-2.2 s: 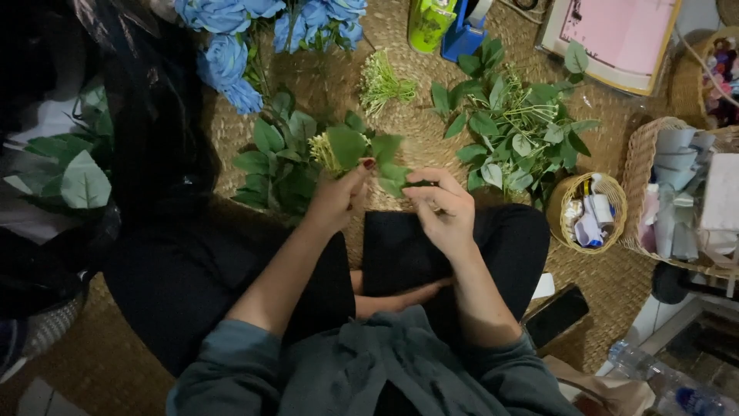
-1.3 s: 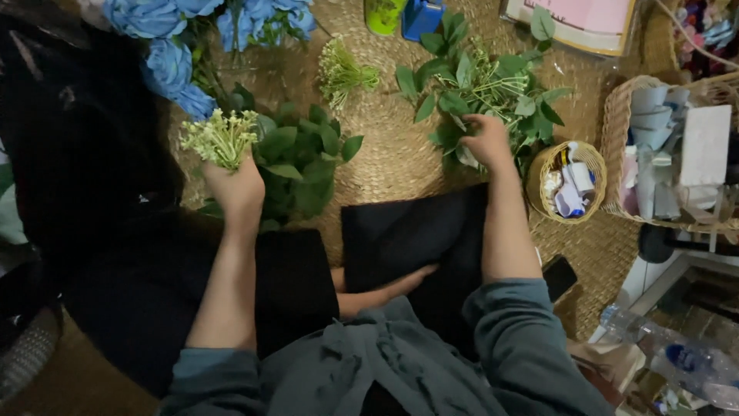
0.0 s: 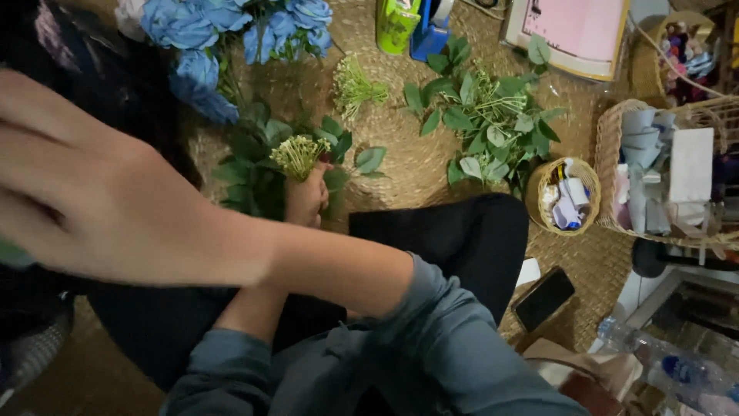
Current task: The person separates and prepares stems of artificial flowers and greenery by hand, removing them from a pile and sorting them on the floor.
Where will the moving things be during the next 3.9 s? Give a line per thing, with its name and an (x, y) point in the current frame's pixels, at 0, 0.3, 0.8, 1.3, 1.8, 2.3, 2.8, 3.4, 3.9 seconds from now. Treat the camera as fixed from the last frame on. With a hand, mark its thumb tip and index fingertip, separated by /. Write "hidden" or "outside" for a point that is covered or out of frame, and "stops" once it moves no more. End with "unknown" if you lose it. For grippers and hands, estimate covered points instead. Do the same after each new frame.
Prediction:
bunch of cream flower sprigs: (299, 156) (303, 149) (305, 151) (249, 139) (271, 144) (323, 154) (305, 147) (282, 146) (286, 146)
green leaf sprig: (9, 252) (30, 173) (30, 173) (30, 173) (30, 173) (30, 173) (30, 173) hidden hidden
green leaf sprig: (425, 104) (425, 104) (437, 102) (342, 134) (326, 183) hidden hidden hidden hidden
green three-leaf sprig: hidden hidden (458, 92) (458, 92) (450, 89) (390, 153) (371, 161) (60, 203) (60, 203)
left hand: (325, 162)/(335, 174) (328, 159)/(333, 170) (332, 160)/(329, 171) (283, 142)/(289, 155) (297, 147)/(310, 150) (352, 166)/(339, 162) (334, 156)/(296, 164) (307, 155)/(322, 161) (312, 144)/(321, 179)
right hand: (67, 153)/(28, 131) (389, 58)/(363, 24) (435, 119)/(435, 121) (374, 166)/(355, 143) (440, 118)/(439, 117) (400, 132)/(405, 135) (383, 129)/(379, 128) (406, 54)/(405, 38) (492, 111)/(495, 101)

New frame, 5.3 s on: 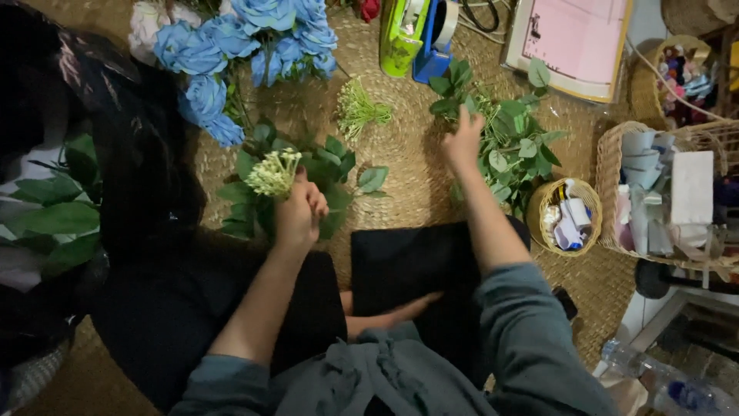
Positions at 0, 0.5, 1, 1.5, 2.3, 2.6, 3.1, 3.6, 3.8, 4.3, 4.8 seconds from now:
bunch of cream flower sprigs: (275, 173) (299, 178) (309, 182) (327, 190) (338, 194) (347, 193) (350, 199) (312, 181) (305, 176) (252, 169) (258, 160)
cream flower sprig: hidden (481, 105) (471, 141) (367, 186) (365, 198) (377, 202) hidden hidden hidden hidden hidden
green three-leaf sprig: (446, 106) (446, 106) (446, 106) (446, 106) (446, 106) (446, 106) (446, 106) (417, 117) (411, 125) (358, 151) (328, 193)
left hand: (301, 169)/(311, 200) (324, 177)/(329, 208) (342, 180)/(337, 217) (352, 189)/(354, 190) (359, 191)/(334, 188) (361, 208)/(362, 218) (363, 221)/(361, 227) (337, 192)/(339, 178) (335, 184)/(345, 184) (288, 174)/(299, 174) (289, 158)/(294, 163)
right hand: (446, 137)/(461, 105) (454, 141)/(454, 125) (501, 128)/(499, 126) (398, 185)/(392, 182) (361, 207)/(364, 197) (368, 207)/(369, 203) (387, 177)/(377, 173) (414, 138)/(411, 141) (403, 151)/(403, 141) (366, 181)/(367, 168) (370, 185)/(367, 173)

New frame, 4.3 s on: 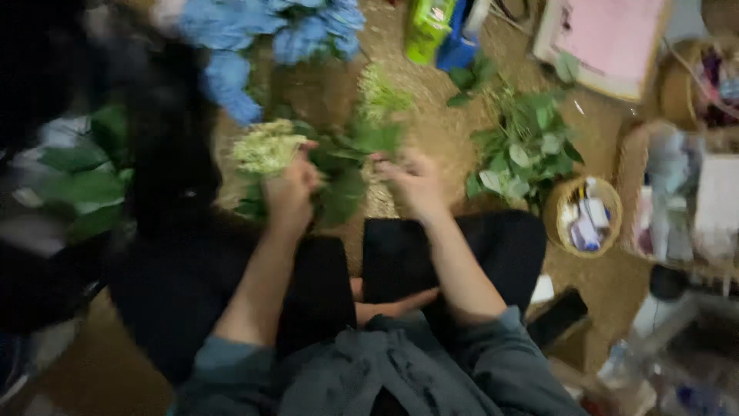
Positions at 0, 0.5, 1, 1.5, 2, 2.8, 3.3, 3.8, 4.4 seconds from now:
bunch of cream flower sprigs: (268, 149) (274, 140) (287, 154) (292, 158) (299, 160) (306, 153) (313, 148) (326, 147) (287, 147)
green three-leaf sprig: (375, 136) (340, 179) (340, 179) (340, 179) (340, 179) hidden hidden hidden hidden
green three-leaf sprig: (470, 79) (470, 79) (470, 79) (470, 79) (467, 70) (357, 147) (370, 147) (391, 164) (68, 184)
left hand: (303, 156)/(314, 156) (304, 139)/(310, 145) (316, 152)/(326, 161) (321, 163)/(328, 161) (319, 170)/(328, 167) (344, 168)/(337, 183) (351, 191)/(341, 205) (359, 161)/(344, 136) (313, 151)/(316, 151)
right hand: (381, 168)/(383, 155) (385, 172)/(382, 159) (490, 119)/(485, 99) (458, 124)/(457, 88) (462, 92)/(461, 85) (377, 178)/(376, 166) (378, 191)/(391, 155) (393, 165)/(403, 148) (248, 111)/(224, 79)

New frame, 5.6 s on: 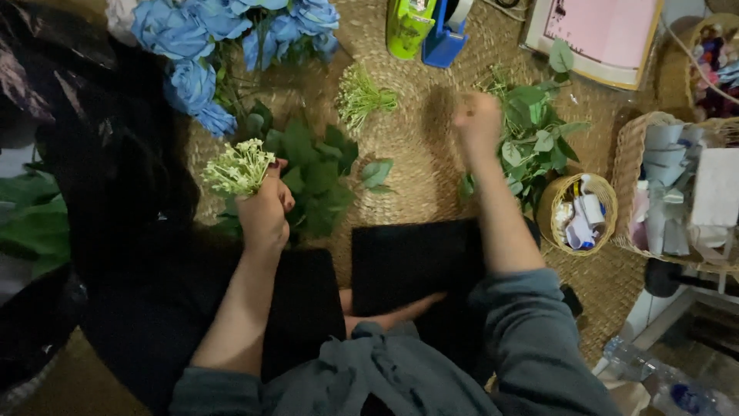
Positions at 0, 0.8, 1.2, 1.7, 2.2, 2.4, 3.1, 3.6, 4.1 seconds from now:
bunch of cream flower sprigs: (240, 169) (305, 183) (318, 182) (299, 180) (294, 172) (293, 172) (329, 189) (318, 178) (332, 185)
cream flower sprig: (462, 113) (355, 165) (344, 177) hidden hidden hidden hidden hidden hidden
cream flower sprig: (498, 83) (498, 83) (498, 83) (498, 83) (498, 83) (471, 108) (457, 183) (342, 191) hidden
left hand: (274, 161)/(291, 174) (342, 184)/(345, 184) (374, 187)/(345, 178) (334, 183)/(337, 189) (325, 172)/(331, 185) (323, 164)/(328, 201) (362, 199)/(351, 218) (351, 191)/(343, 194) (374, 208)/(363, 188)
right hand: (456, 106)/(464, 99) (357, 204)/(360, 186) (355, 207)/(343, 208) (344, 217)/(332, 203) (502, 100)/(498, 61) (483, 113)/(471, 97) (466, 172)/(460, 146) (356, 210)/(354, 204) (356, 210)/(357, 203)

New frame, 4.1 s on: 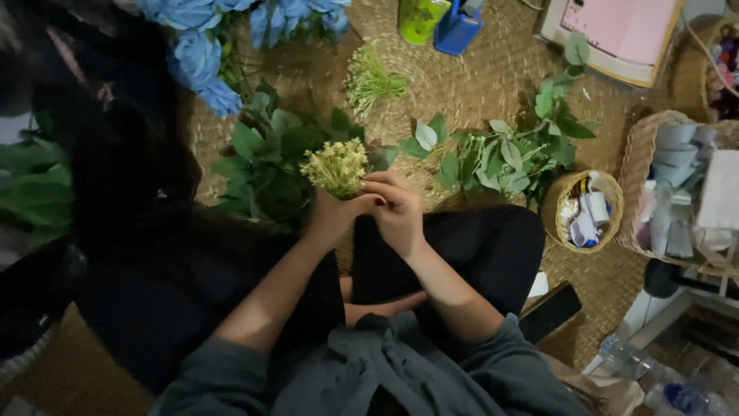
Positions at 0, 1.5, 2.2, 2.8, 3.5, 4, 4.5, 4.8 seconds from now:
bunch of cream flower sprigs: (336, 166) (318, 160) (321, 161) (341, 166) (344, 168) outside (293, 180) (311, 175)
pale green leaf sprig: (424, 139) (450, 149) (474, 151) (385, 175) (391, 168) outside (59, 144) (59, 144)
cream flower sprig: (471, 153) (453, 189) (451, 208) (431, 228) (439, 197) (474, 158) (413, 124) (334, 167)
left hand: (379, 192)/(368, 171) (355, 164)/(358, 189) (351, 172)/(347, 195) (369, 176)/(366, 180) (374, 191)/(328, 184) outside (340, 181)/(331, 171) (361, 201)/(331, 169)
right hand: (361, 192)/(361, 185) (482, 178)/(468, 174) (454, 174)/(454, 189) (411, 186)/(405, 183) (456, 155)/(450, 149) (506, 138)/(502, 137) (435, 163)/(433, 153) (355, 206)/(353, 201)

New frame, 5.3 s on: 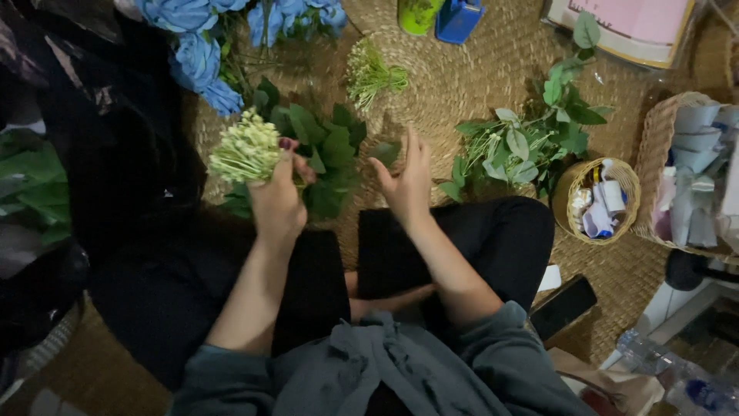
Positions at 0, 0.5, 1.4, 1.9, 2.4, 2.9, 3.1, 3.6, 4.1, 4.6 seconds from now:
bunch of cream flower sprigs: (246, 150) (275, 158) (327, 165) (291, 152) (322, 161) (352, 165) (361, 175) (326, 162) (362, 177) (336, 156)
small green leaf sprig: (473, 129) (473, 129) (473, 129) (473, 129) (455, 125) (430, 128) hidden hidden hidden hidden
cream flower sprig: hidden hidden hidden hidden (476, 137) (444, 168) (417, 162) (384, 196) (383, 189) hidden
left hand: (287, 144)/(296, 151) (315, 160)/(319, 168) (370, 186)/(360, 184) (326, 155)/(333, 156) (357, 166)/(348, 197) (387, 182)/(347, 187) (386, 210)/(363, 231) (363, 170)/(355, 203) (378, 182)/(379, 181) (365, 168)/(369, 176)
right hand: (375, 158)/(413, 124) (421, 141)/(426, 141) (367, 193)/(371, 180) (398, 162)/(388, 150) (479, 116)/(476, 122) (444, 143)/(442, 153) (432, 164)/(428, 172) (413, 183)/(404, 181) (394, 187)/(403, 202) (357, 185)/(348, 170)

